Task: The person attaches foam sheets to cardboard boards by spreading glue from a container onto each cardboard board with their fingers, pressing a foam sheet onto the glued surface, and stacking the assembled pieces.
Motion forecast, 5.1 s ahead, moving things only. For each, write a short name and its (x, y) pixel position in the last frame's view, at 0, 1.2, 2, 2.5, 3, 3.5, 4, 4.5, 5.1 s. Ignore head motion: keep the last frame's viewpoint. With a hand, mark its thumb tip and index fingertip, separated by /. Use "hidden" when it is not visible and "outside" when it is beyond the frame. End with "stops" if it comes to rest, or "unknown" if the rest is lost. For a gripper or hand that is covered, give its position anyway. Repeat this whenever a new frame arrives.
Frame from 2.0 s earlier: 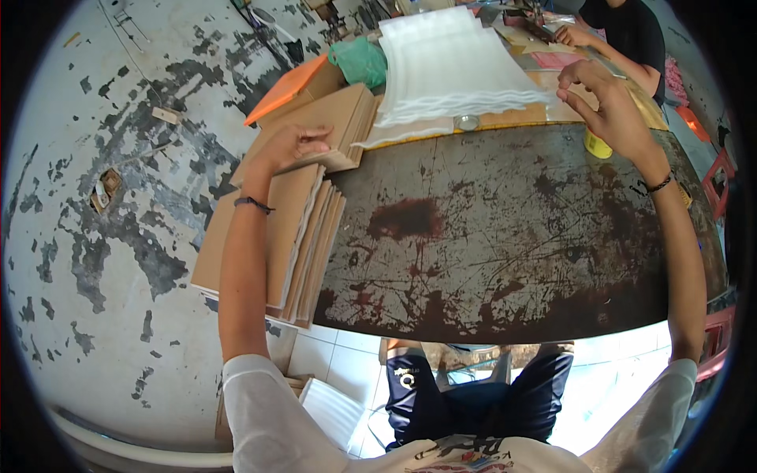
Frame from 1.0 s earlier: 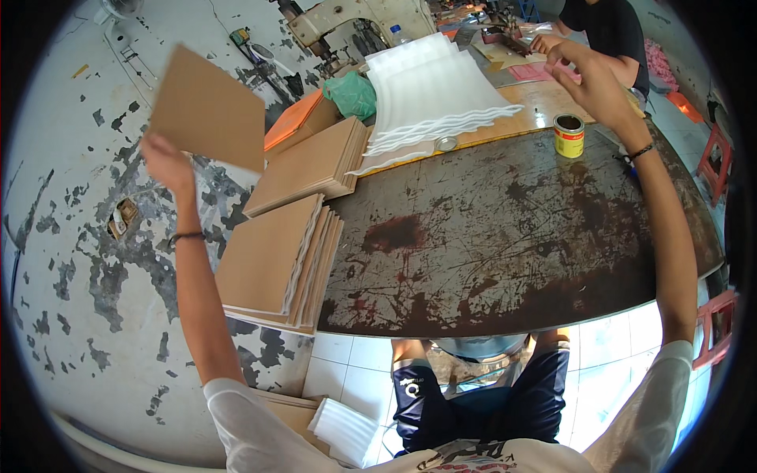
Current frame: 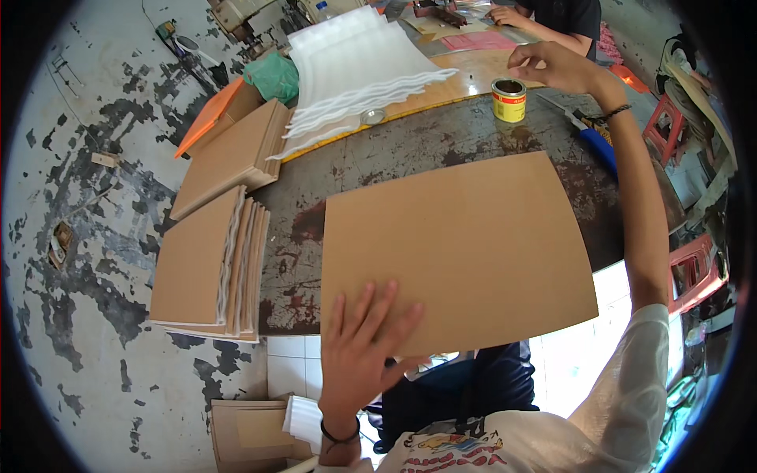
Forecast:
brown cardboard board: (455, 251) (450, 222) stops
left hand: (415, 347)/(414, 306) (462, 327)/(421, 235) unknown
right hand: (512, 74)/(518, 70) (516, 21)/(516, 37) (521, 25)/(519, 56) (514, 42)/(515, 74) (516, 43)/(515, 78) outside unknown

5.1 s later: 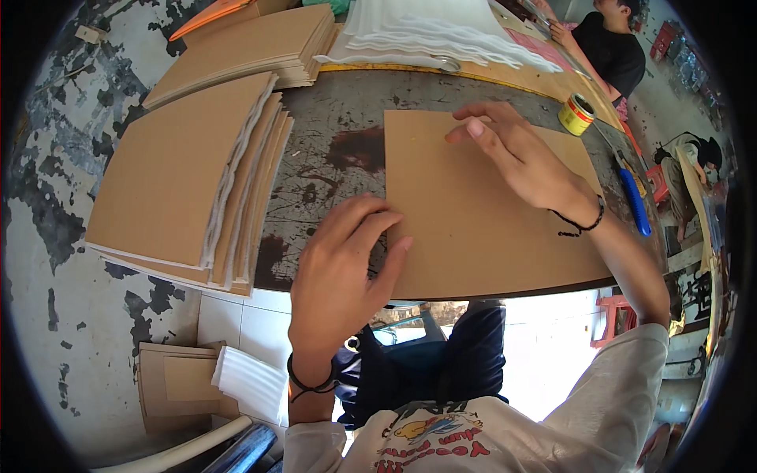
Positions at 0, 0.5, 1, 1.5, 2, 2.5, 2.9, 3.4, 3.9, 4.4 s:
left hand: (400, 242)/(395, 217) (390, 239)/(383, 213) (389, 240)/(382, 214) (387, 239)/(380, 212) (387, 242)/(382, 213) (390, 244)/(385, 213) (394, 248)/(384, 220) (405, 247)/(394, 220) (397, 248)/(388, 224) (409, 232)/(394, 209)
right hand: (472, 128)/(463, 139) (544, 205)/(523, 186) (571, 230)/(553, 206) (594, 269)/(592, 232) (599, 285)/(618, 262) (623, 212)/(616, 228) (569, 193)/(555, 175) (512, 169)/(502, 144) (591, 158)/(570, 169) (501, 42)/(490, 2)

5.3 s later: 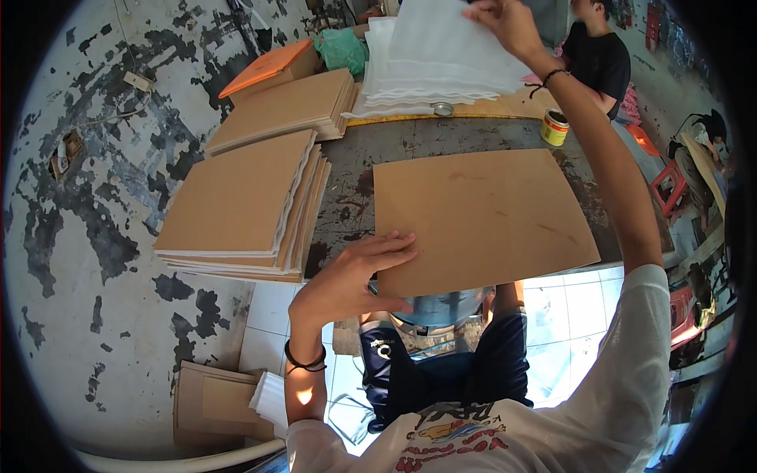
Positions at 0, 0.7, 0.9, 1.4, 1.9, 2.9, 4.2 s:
white foam sheet: (447, 35) (504, 66) (497, 93) (480, 218) (475, 221) (481, 230) (485, 226)
left hand: (408, 306)/(416, 251) (394, 27)/(371, 29) (384, 34)/(358, 20) (389, 213)/(381, 201) (398, 203)/(388, 176) (414, 201)/(403, 168) (426, 197)/(395, 164)
right hand: (466, 11)/outside (609, 64)/(615, 50) (620, 90)/(621, 78) (575, 181)/(582, 143) (569, 190)/(575, 148) (428, 216)/(424, 157) (548, 169)/(562, 126)

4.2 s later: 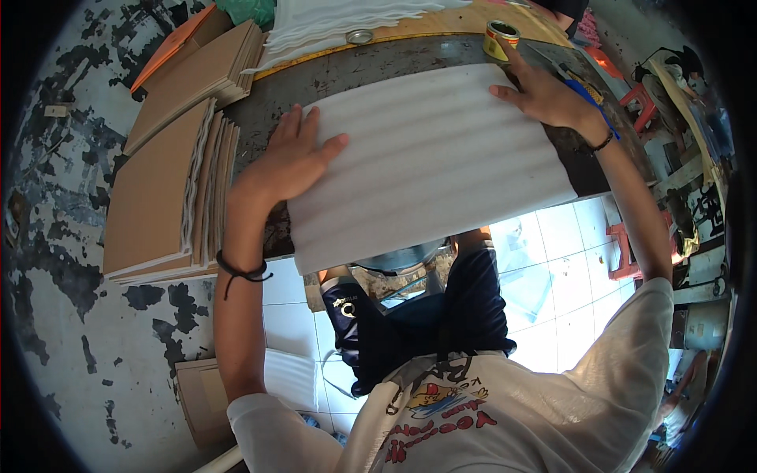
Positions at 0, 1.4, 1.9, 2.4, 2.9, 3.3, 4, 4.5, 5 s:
brown cardboard board: hidden hidden hidden (138, 198) (163, 193) (152, 193) stops
white foam sheet: (423, 160) (310, 43) (74, 85) (147, 201) (169, 197) hidden hidden hidden hidden
brown cardboard board: (192, 83) (192, 83) (192, 83) (192, 83) (192, 83) (192, 83) (201, 64) (137, 52) (166, 61)
left hand: (343, 141)/(306, 111) (120, 47)/(128, 32) unknown

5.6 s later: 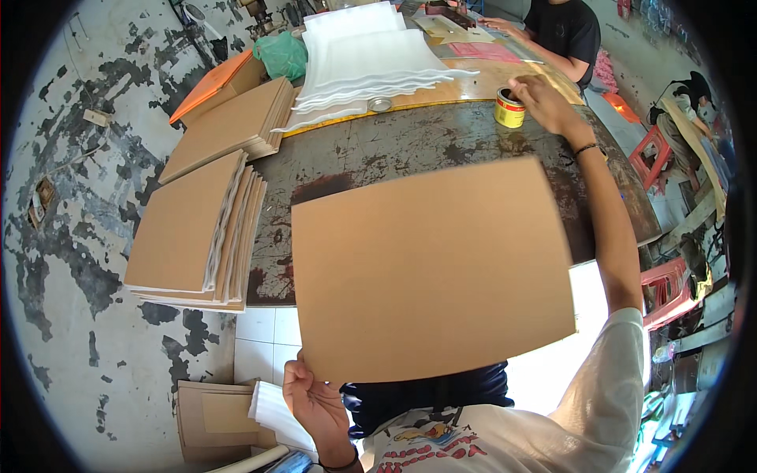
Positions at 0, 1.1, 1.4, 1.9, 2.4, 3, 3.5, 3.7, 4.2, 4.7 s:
brown cardboard board: (432, 270) (446, 239) (445, 227) (431, 226) (431, 228) (426, 224) (433, 227) (433, 227) (435, 231) (447, 230)
left hand: (304, 372)/(298, 367) (392, 328)/(354, 299) (401, 323)/(367, 293) (368, 323)/(342, 299) (377, 325)/(347, 298) (378, 322)/(347, 295) (382, 326)/(347, 297) (381, 328)/(341, 295) (361, 327)/(329, 298) (333, 334)/(305, 304)

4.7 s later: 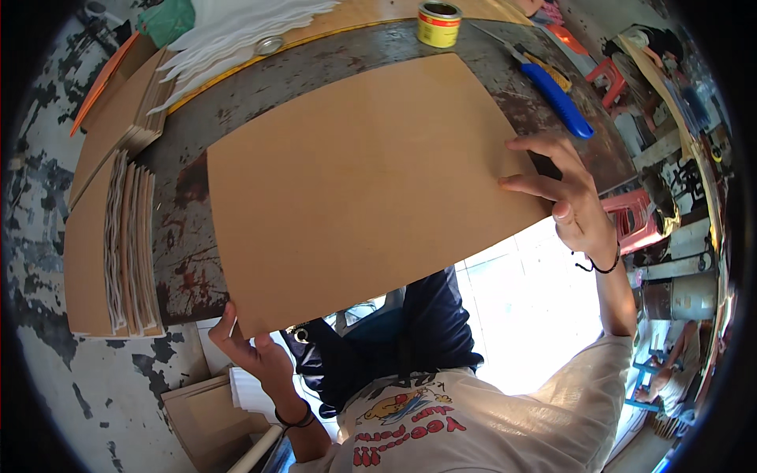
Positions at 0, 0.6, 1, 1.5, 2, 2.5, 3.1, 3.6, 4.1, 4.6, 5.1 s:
brown cardboard board: (364, 186) (371, 188) (360, 188) (365, 188) (375, 184) (376, 175) (367, 178) (360, 194) stops
white foam sheet: (250, 2) (250, 2) (250, 2) (250, 2) (250, 2) (250, 2) (250, 2) outside (369, 49) (374, 161) (379, 176)
left hand: (256, 340)/(221, 306) (247, 337)/(218, 305) (261, 335)/(225, 303) (285, 322)/(252, 297) (301, 324)/(257, 294) (308, 314)/(264, 290) (285, 314)/(251, 294) (170, 221)/(127, 177) (140, 43)/(106, 41) (233, 159)/(218, 136) (248, 168)/(228, 141)
right hand: (556, 215)/(511, 186) (550, 253)/(547, 203) (531, 236)/(557, 193) (471, 76)/(431, 64) (300, 136)/(253, 138) (307, 123)/(277, 127) outside unknown

